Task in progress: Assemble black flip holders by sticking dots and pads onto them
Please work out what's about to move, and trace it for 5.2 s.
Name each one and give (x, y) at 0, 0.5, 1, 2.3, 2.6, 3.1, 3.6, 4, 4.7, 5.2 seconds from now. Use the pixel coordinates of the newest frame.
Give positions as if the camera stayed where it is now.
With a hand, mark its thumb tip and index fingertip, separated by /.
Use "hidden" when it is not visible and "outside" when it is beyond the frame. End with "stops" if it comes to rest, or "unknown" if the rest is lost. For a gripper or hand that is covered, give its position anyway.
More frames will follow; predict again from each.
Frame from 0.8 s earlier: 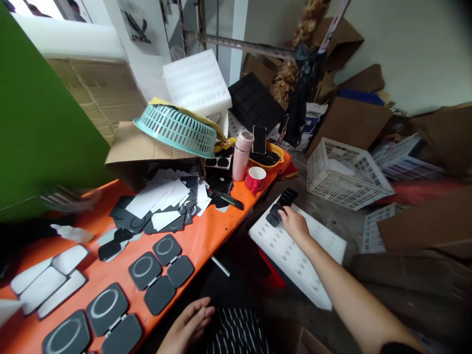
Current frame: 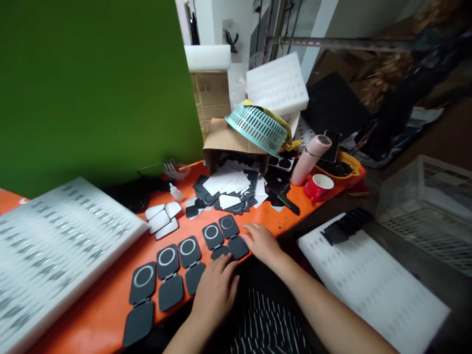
black flip holder with ring: (233, 236) (233, 242) (227, 232) (334, 235) (338, 237) hidden hidden hidden hidden hidden
black flip holder with ring: (217, 245) (214, 241) (215, 242) (271, 254) (301, 275) (327, 238) (325, 238) (312, 246) (312, 246) hidden
black flip holder with ring: (192, 265) (192, 265) (192, 265) (192, 265) (192, 265) (192, 265) (192, 265) (194, 263) (197, 258) (339, 229)
left hand: (238, 277)/(241, 263) (229, 269)/(225, 247) (232, 269)/(226, 250) (266, 258)/(266, 249) (295, 285)/(296, 274) (252, 273)/(251, 264) (240, 277)/(241, 268) (200, 293)/(204, 277) (201, 285)/(211, 267) (233, 270)/(232, 260)
right hand: (246, 233)/(244, 226) (223, 236)/(228, 219) (227, 237)/(224, 217) (337, 241)/(338, 238) (315, 264)/(306, 261) (337, 236)/(337, 234) (330, 240)/(329, 241) (257, 248)/(254, 243) (217, 250)/(217, 253) (334, 227)/(334, 228)

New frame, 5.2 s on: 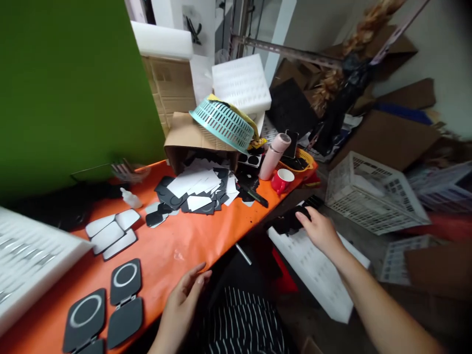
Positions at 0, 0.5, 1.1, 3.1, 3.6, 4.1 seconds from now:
black flip holder with ring: (298, 216) (283, 230) stops
black flip holder with ring: (125, 301) (125, 301) (123, 300) (333, 211) (331, 209) (329, 212)
black flip holder with ring: (85, 328) (85, 328) (85, 328) hidden hidden (286, 247)
left hand: (204, 277)/(203, 266) (179, 286)/(176, 278) (141, 327)/(138, 305) unknown
right hand: (294, 216)/(294, 216) (290, 225)/(292, 227) (279, 227)/(283, 217) (339, 207)/(337, 203) (334, 206)/(332, 203) (335, 217)/(325, 213)

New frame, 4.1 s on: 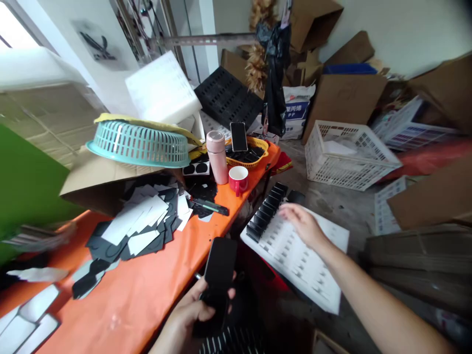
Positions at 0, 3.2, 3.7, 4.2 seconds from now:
black flip holder with ring: (217, 282) hidden (278, 212) (278, 212)
white pad backing sheet: (26, 323) (79, 339) (276, 306) hidden
right hand: (286, 209)/(280, 205) outside/(56, 353) (281, 314)/(285, 316) (257, 347)/outside

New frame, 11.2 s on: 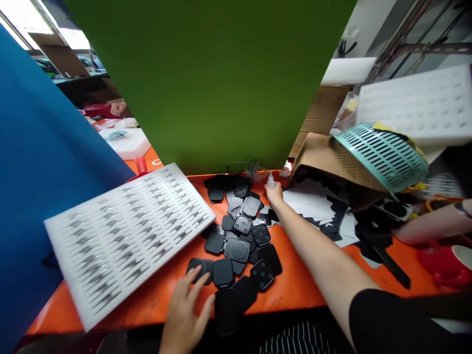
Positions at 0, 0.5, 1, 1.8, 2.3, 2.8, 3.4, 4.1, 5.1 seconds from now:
black flip holder with dots: hidden hidden hidden (276, 299) (286, 298) (278, 311) (270, 311) (261, 316) (261, 339)
black flip holder with dots: (249, 285) (251, 286) (262, 264) stops
left hand: (206, 297)/(206, 275) (240, 290)/(240, 262) (256, 264)/(252, 241) (293, 319)/(292, 316) (300, 320)/(293, 299) (279, 342)/(279, 294) (276, 345)/(277, 304) outside/(260, 296) (257, 349)/(266, 318)
right hand: (265, 185)/(270, 183) (259, 191)/(264, 183) (275, 243)/(277, 243) (343, 341)/(337, 345) (352, 324)/(353, 333) (287, 308)/(286, 316) (273, 311)/(276, 324) (264, 333)/(273, 342) (266, 314)/(272, 337)

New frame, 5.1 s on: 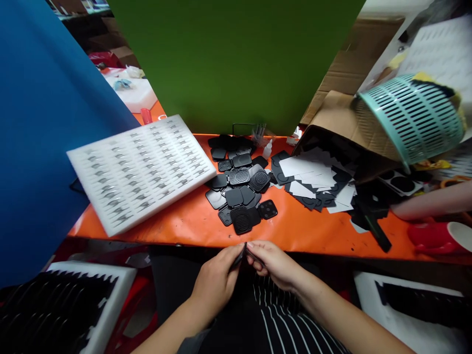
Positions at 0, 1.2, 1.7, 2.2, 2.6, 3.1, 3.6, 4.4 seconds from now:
black flip holder with dots: (240, 258) (235, 250) (216, 242) (228, 260) (225, 264) (192, 220) (190, 216) (186, 218)
thin metal pick: (253, 256) hidden (243, 250) (242, 261) (243, 254) (244, 246) hidden hidden
left hand: (236, 264)/(247, 246) (234, 262)/(240, 242) (223, 243)/(226, 240) (229, 262)/(236, 250) (226, 275)/(235, 263) (196, 216)/(191, 205) (204, 239)/(197, 218) (216, 232)/(215, 215)
right hand: (247, 242)/(250, 258) (237, 251)/(237, 260) (238, 237)/(232, 251) (237, 248)/(236, 258) (235, 247)/(235, 260) (241, 235)/(239, 248) (247, 225)/(246, 225) (225, 222)/(227, 208)

